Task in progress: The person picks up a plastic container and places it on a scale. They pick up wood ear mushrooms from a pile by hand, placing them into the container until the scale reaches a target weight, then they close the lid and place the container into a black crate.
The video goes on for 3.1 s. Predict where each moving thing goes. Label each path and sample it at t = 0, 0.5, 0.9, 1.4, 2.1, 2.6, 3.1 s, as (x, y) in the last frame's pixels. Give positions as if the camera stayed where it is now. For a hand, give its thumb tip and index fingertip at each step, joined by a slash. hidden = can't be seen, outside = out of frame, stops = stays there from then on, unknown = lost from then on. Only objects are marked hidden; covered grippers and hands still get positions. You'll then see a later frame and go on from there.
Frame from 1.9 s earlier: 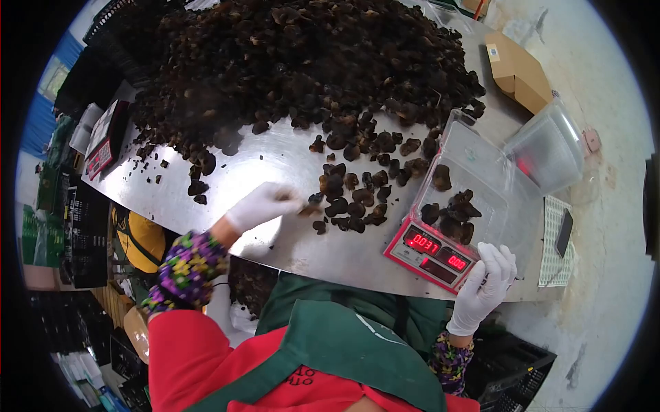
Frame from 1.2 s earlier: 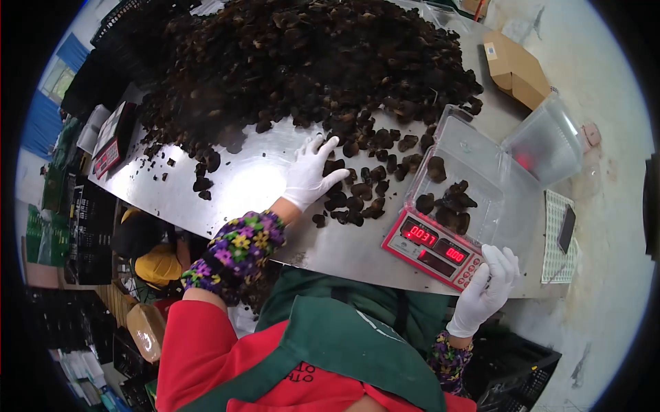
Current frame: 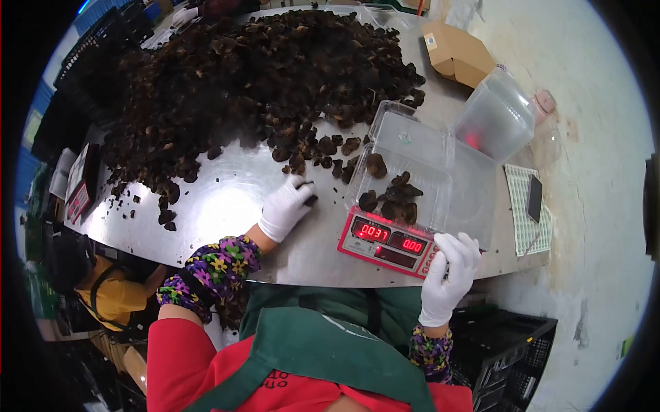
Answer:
handful of wood ear mushrooms: (306, 196) (435, 190) (398, 193) stops
left hand: (308, 202)/(314, 187) (430, 198)/(433, 187) (425, 191)/(439, 162) (409, 171)/(434, 155) (299, 223)/(299, 194) (319, 159)/(312, 130) (304, 154)/(304, 140)
right hand: (440, 252)/(438, 239) (452, 255)/(450, 241) (449, 247)/(446, 233) (441, 241)/(437, 227) (438, 238)/(431, 225) (443, 245)/(438, 230) (444, 243)/(441, 229)

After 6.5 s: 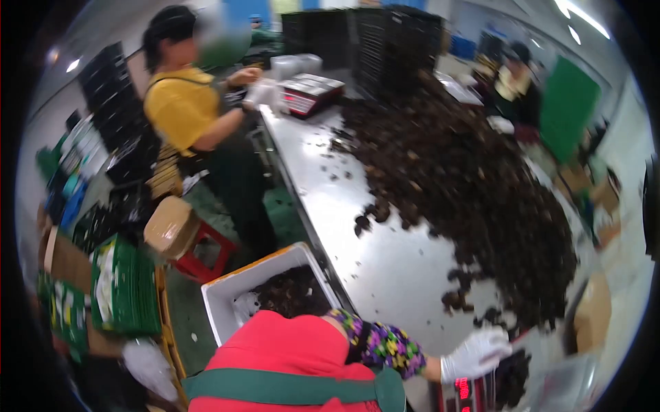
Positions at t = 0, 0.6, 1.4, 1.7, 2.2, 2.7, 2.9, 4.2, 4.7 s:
handful of wood ear mushrooms: (461, 290) (461, 290) (464, 288) (466, 288) (525, 368) (519, 372) (519, 372) hidden hidden

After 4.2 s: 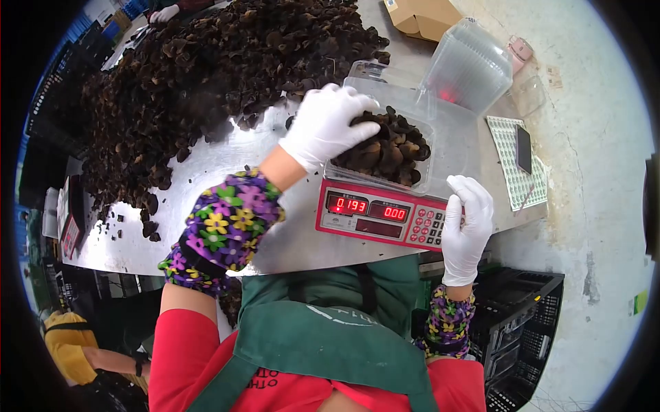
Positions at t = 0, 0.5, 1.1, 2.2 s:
small clump of wood ear mushrooms: (368, 119) (372, 123) (299, 94) hidden
left hand: (370, 122)/(372, 104) (378, 125)/(378, 110) (284, 92)/(288, 84) (372, 91)/(371, 84)
right hand: (454, 198)/(455, 182) (450, 199)/(450, 184) (458, 204)/(458, 189) (472, 208)/(472, 195)

